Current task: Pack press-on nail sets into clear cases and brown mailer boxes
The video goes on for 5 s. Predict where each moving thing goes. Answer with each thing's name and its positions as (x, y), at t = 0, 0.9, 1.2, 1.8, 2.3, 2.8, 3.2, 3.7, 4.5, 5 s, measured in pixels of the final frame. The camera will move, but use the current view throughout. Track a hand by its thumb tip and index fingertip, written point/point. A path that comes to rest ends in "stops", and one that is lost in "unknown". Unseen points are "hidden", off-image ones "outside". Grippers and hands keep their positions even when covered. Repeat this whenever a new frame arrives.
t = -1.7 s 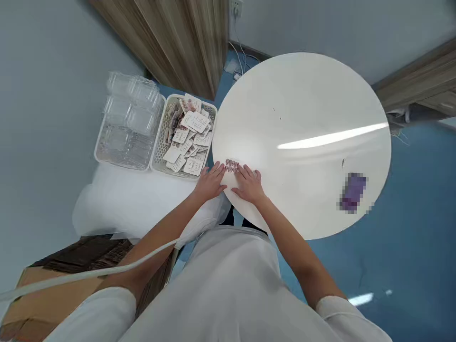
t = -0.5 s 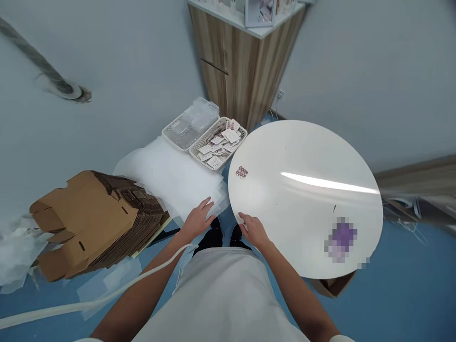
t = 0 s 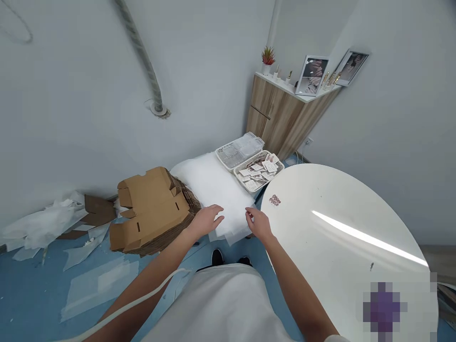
clear hinged plastic case: (247, 150) (247, 150) (247, 150) (245, 148) (243, 188) (275, 248) (322, 285) (349, 294) (339, 278) (349, 271)
left hand: (224, 216)/(225, 211) (237, 164)/(236, 159) (243, 157)/(241, 151) (244, 155)/(241, 148) (237, 189)/(233, 175) (270, 245)/(273, 228) (316, 281)/(316, 271) (335, 288)/(329, 268) (326, 285)/(338, 262) (340, 283)/(345, 258)
right hand: (247, 214)/(244, 210) (248, 162)/(251, 157) (248, 157)/(253, 153) (249, 156)/(252, 153) (247, 197)/(256, 188) (271, 269)/(280, 254) (314, 302)/(325, 291) (360, 301)/(351, 295) (331, 294)/(343, 279) (347, 290)/(351, 276)

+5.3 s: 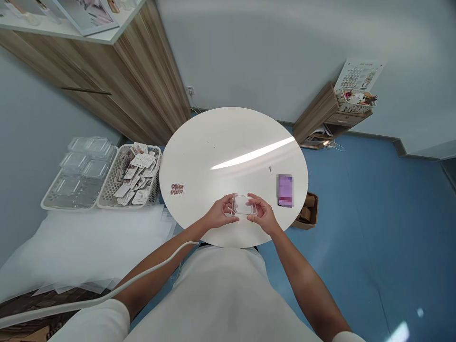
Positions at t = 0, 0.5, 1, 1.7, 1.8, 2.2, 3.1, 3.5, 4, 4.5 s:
clear hinged plastic case: (244, 204) (238, 208) (234, 210) (233, 210) (234, 210) (233, 208) (236, 197) stops
left hand: (240, 221)/(239, 196) (231, 223)/(230, 198) (228, 231)/(228, 206) (229, 224)/(228, 207) (228, 224)/(228, 208) (227, 222)/(227, 209) (225, 217)/(222, 203) (170, 204)/(169, 194) (174, 199)/(175, 184) (175, 201)/(175, 186)
right hand: (247, 219)/(248, 204) (246, 203)/(241, 199) (245, 203)/(240, 201) (236, 222)/(243, 209) (235, 222)/(243, 209) (233, 223)/(243, 210) (240, 215)/(245, 201) (204, 209)/(202, 197) (185, 196)/(186, 182) (186, 200)/(188, 186)

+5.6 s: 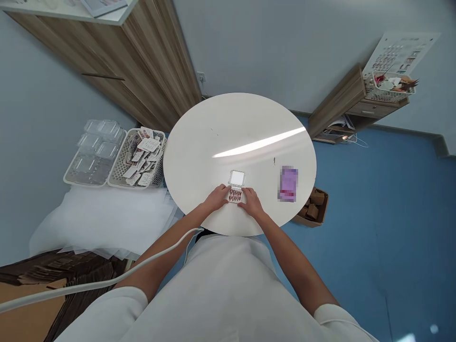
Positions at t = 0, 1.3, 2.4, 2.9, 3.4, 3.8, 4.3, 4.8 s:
card of dark red press-on nails: (235, 195) (234, 193) (222, 216) (216, 223) (217, 216) (225, 211) (236, 204) (222, 194)
clear hinged plastic case: (236, 187) (235, 186) (225, 207) (217, 221) (218, 215) (226, 210) (236, 203) (222, 194)
left hand: (227, 201)/(233, 188) (227, 198)/(226, 189) (211, 218)/(217, 204) (206, 223)/(214, 210) (206, 219)/(213, 206) (216, 215)/(220, 208) (228, 209)/(226, 194) (216, 205)/(214, 189)
right hand: (239, 204)/(241, 189) (240, 201)/(243, 189) (238, 200)/(238, 194) (231, 221)/(232, 211) (230, 220)/(235, 207) (233, 219)/(242, 208) (242, 210)/(250, 194) (231, 202)/(233, 186)

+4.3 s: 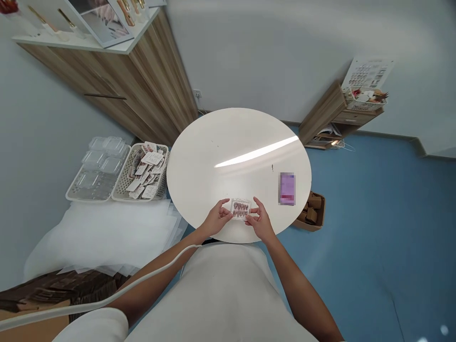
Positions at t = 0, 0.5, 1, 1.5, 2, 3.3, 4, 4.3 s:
card of dark red press-on nails: (241, 210) (227, 202) (197, 196) (184, 191) (179, 184) stops
clear hinged plastic case: (241, 209) (227, 202) (197, 196) (184, 191) (179, 184) stops
left hand: (233, 215)/(230, 201) (221, 212)/(218, 198) (191, 204)/(190, 194) (182, 200)/(180, 190) (177, 194)/(174, 184) (168, 220)/(164, 208) (110, 279)/(111, 262) (118, 265)/(118, 251)
right hand: (247, 216)/(253, 199) (235, 209)/(236, 193) (204, 206)/(206, 188) (192, 200)/(194, 184) (188, 194)/(190, 178) (200, 225)/(193, 209) (159, 245)/(155, 237) (146, 250)/(142, 242)

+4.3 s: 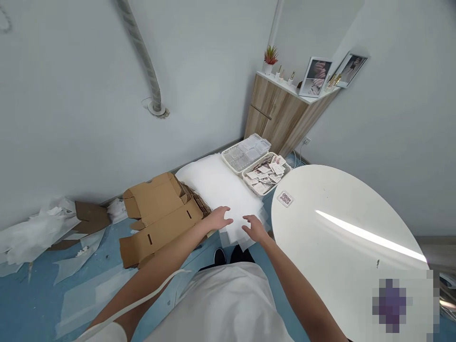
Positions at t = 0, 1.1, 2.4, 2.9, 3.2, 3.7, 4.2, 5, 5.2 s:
white foam wrapping sheet: hidden (221, 193) (248, 216) (298, 242) (325, 252) (318, 251) (319, 247) (317, 252) (317, 252)
left hand: (233, 221)/(230, 210) (234, 203)/(229, 197) (277, 218)/(285, 225) (334, 247)/(327, 241) unknown
right hand: (244, 226)/(242, 217) (235, 198)/(235, 195) (284, 225)/(286, 224) (338, 244)/(337, 251) (364, 256)/(359, 254) (352, 265)/(359, 262) (316, 277)/(327, 264) (318, 276)/(329, 262) (319, 270)/(333, 259)

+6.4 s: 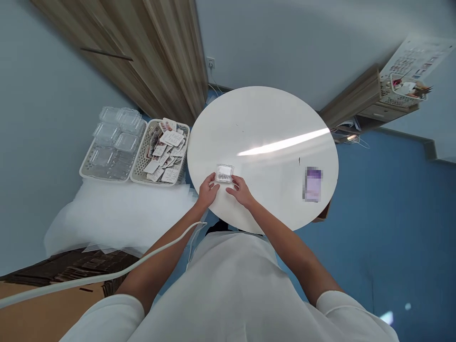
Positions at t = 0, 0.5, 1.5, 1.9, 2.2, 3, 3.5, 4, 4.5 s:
card of dark red press-on nails: (224, 175) (265, 190) (267, 199) (267, 199) hidden hidden hidden hidden hidden
clear hinged plastic case: (224, 174) (265, 190) (267, 199) (267, 199) (267, 199) (265, 200) (265, 201) (266, 205) (263, 200)
left hand: (218, 185)/(216, 172) (254, 203)/(255, 189) (244, 209)/(246, 207) (241, 210)/(243, 211) (243, 197)/(241, 197) (246, 201)/(254, 199) (253, 208)/(257, 199) (255, 206)/(254, 204) (241, 193)/(239, 196)
right hand: (227, 189)/(231, 175) (266, 208)/(266, 193) (269, 211)/(266, 212) (270, 221)/(268, 216) (277, 203)/(274, 206) (267, 206)/(262, 203) (261, 209)/(262, 202) (264, 207)/(264, 206) (271, 195)/(268, 193)

